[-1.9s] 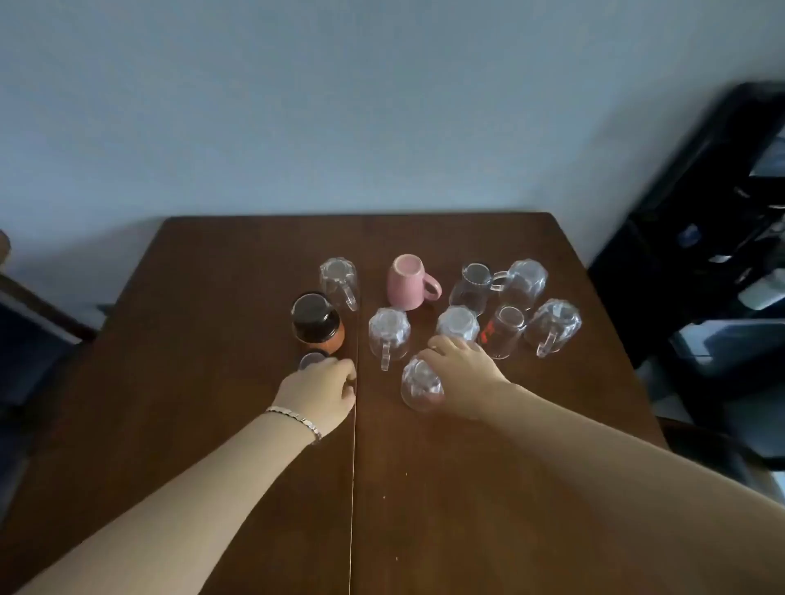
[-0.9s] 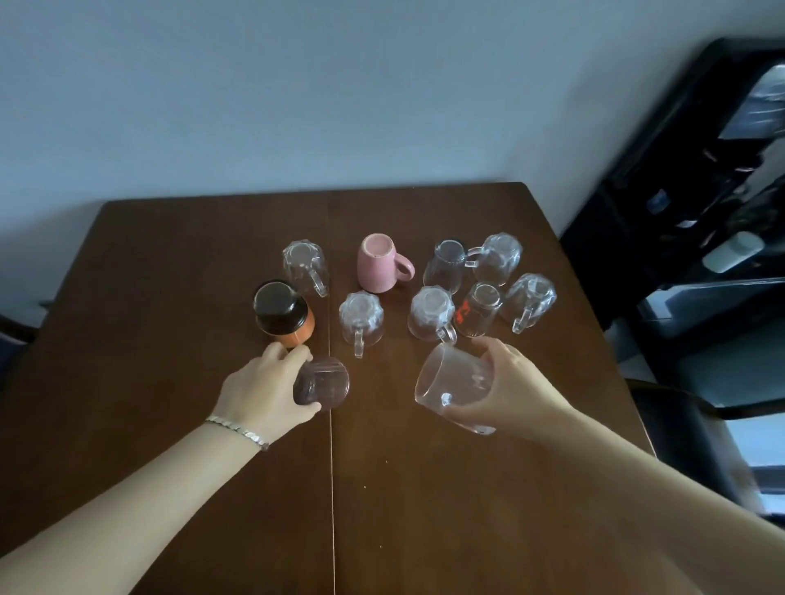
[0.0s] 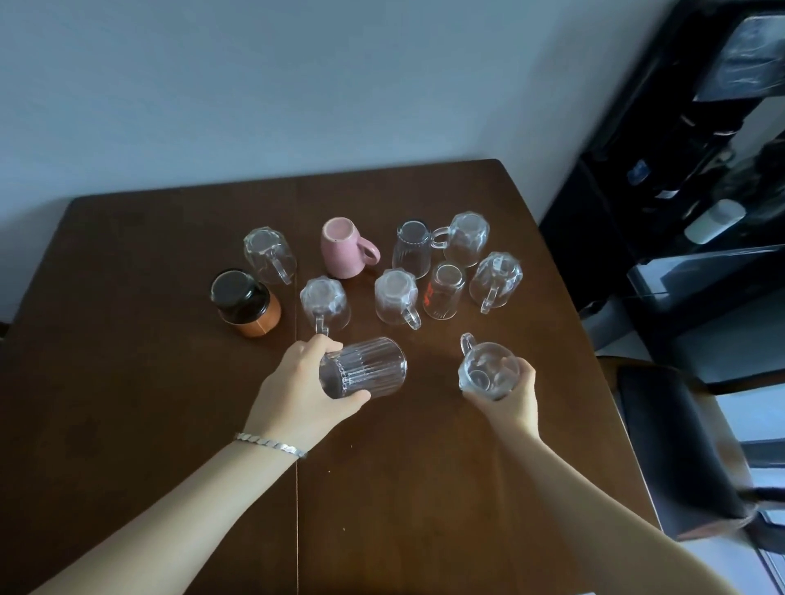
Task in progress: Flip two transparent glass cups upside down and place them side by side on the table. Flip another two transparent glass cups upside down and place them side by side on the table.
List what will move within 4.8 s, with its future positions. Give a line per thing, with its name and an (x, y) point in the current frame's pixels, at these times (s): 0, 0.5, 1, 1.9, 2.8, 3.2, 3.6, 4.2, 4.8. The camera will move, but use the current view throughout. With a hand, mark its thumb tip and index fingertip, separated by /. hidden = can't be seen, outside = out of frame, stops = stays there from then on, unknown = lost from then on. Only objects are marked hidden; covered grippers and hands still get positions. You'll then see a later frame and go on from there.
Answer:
ribbed smoky glass tumbler: (364, 369) (365, 402) (402, 375) (420, 381) stops
clear faceted glass mug: (396, 297) (396, 297) (396, 297) (387, 295) (358, 343) (334, 393) (364, 394) (348, 399) (348, 399)
clear faceted glass mug: (325, 303) (325, 303) (325, 303) (328, 301) (235, 360) (189, 412) (216, 401) (276, 380) (359, 335)
left hand: (369, 394)/(342, 347) (364, 446)/(352, 380) (304, 414)/(305, 393) (327, 298)/(306, 264) (235, 378)/(220, 329) (179, 435)/(169, 387) (211, 423)/(200, 373) (271, 421)/(268, 350) (238, 315)/(240, 275)
right hand: (457, 387)/(495, 361) (380, 398)/(383, 358) (391, 398)/(395, 335) (370, 300)/(382, 257) (344, 365)/(358, 328) (301, 403)/(321, 390) (338, 420)/(374, 386) (273, 424)/(268, 350) (352, 350)/(352, 301)

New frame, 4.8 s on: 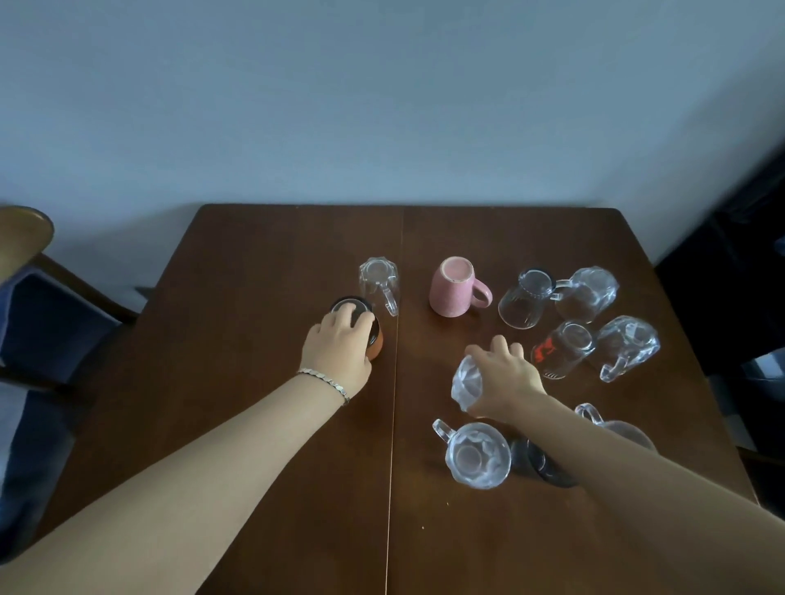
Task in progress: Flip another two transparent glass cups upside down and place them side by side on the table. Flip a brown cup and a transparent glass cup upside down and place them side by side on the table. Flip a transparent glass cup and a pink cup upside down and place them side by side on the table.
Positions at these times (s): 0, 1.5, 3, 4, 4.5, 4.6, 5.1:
brown cup with orange band: (359, 326) (347, 367) (332, 450) stops
clear glass with red logo: (562, 350) (512, 321) (404, 451) (410, 454) stops
tall clear glass mug: (379, 283) (379, 283) (379, 283) (389, 285) (385, 287) (382, 288) (327, 313)
pink ceramic mug: (451, 286) (451, 286) (451, 286) (448, 287) (446, 296) (443, 294) (428, 307)
left hand: (364, 350)/(368, 309) (352, 374)/(309, 343) (338, 506)/(299, 418) (388, 278)/(388, 253) (394, 289)/(374, 267) (386, 294)/(366, 264) (320, 343)/(315, 278)
right hand: (465, 401)/(467, 347) (495, 358)/(513, 304) (386, 473)/(391, 403) (455, 287)/(453, 266) (439, 297)/(448, 265) (438, 296)/(450, 262) (413, 314)/(421, 316)

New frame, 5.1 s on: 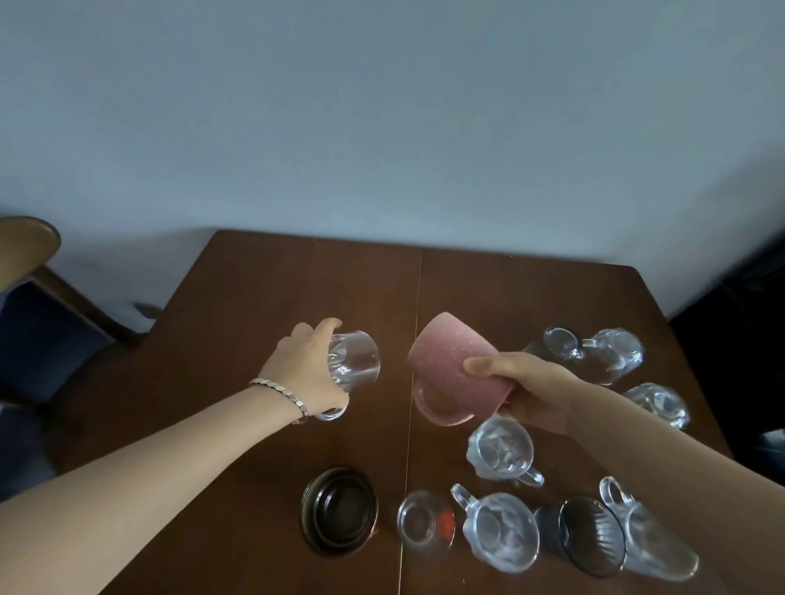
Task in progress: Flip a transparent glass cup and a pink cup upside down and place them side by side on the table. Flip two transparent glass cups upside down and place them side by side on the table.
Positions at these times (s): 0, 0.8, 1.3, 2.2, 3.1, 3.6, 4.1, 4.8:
tall clear glass mug: (348, 361) (287, 394) (320, 372) (349, 422) (375, 418) stops
pink ceramic mug: (459, 366) (415, 412) (420, 418) (429, 423) stops
ribbed smoky glass tumbler: (554, 346) (554, 346) (554, 346) (554, 346) (554, 346) (554, 346) (555, 365) (595, 378)
clear faceted glass mug: (656, 406) (656, 406) (656, 406) (656, 406) (630, 412) (623, 419) (666, 416) (655, 414)
left hand: (343, 397)/(340, 324) (270, 442)/(270, 368) (329, 398)/(301, 357) (336, 457)/(347, 395) (576, 391)/(569, 378) (560, 362)/(543, 336) (581, 366)/(556, 332) (639, 383)/(575, 360)
right hand: (453, 381)/(452, 376) (393, 452)/(423, 388) (397, 457)/(436, 400) (447, 460)/(443, 414) (665, 405)/(657, 389) (644, 422)/(655, 413) (706, 427)/(690, 373) (690, 437)/(678, 361)

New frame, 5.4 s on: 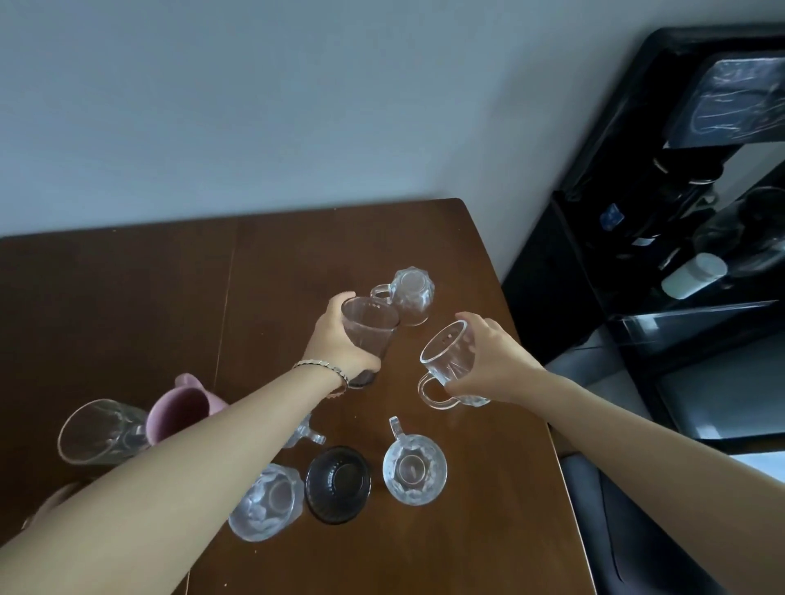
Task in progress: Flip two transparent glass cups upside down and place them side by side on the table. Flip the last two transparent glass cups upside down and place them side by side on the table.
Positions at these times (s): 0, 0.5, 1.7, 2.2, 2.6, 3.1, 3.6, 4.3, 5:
ribbed smoky glass tumbler: (367, 336) (369, 352) (336, 404) (336, 404) (336, 404) (336, 404) (336, 404) (336, 404) hidden
clear faceted glass mug: (455, 361) (448, 374) (409, 377) (388, 366) (402, 374) (416, 390) stops
clear faceted glass mug: (411, 294) (411, 294) (411, 294) (411, 294) (411, 294) (411, 294) (401, 298) (397, 333) (491, 417)
left hand: (381, 364)/(356, 293) (388, 370)/(360, 315) (351, 360)/(342, 343) (339, 324)/(335, 319) (384, 346)/(381, 356) (391, 359)/(391, 365) (292, 328)/(298, 332) (380, 369)/(379, 291) (422, 407)/(430, 350)
right hand: (444, 388)/(453, 310) (440, 404)/(451, 326) (424, 393)/(396, 318) (387, 370)/(381, 342) (410, 377)/(405, 367) (418, 397)/(430, 383) (389, 308)/(389, 294) (391, 339)/(410, 343) (521, 419)/(544, 447)

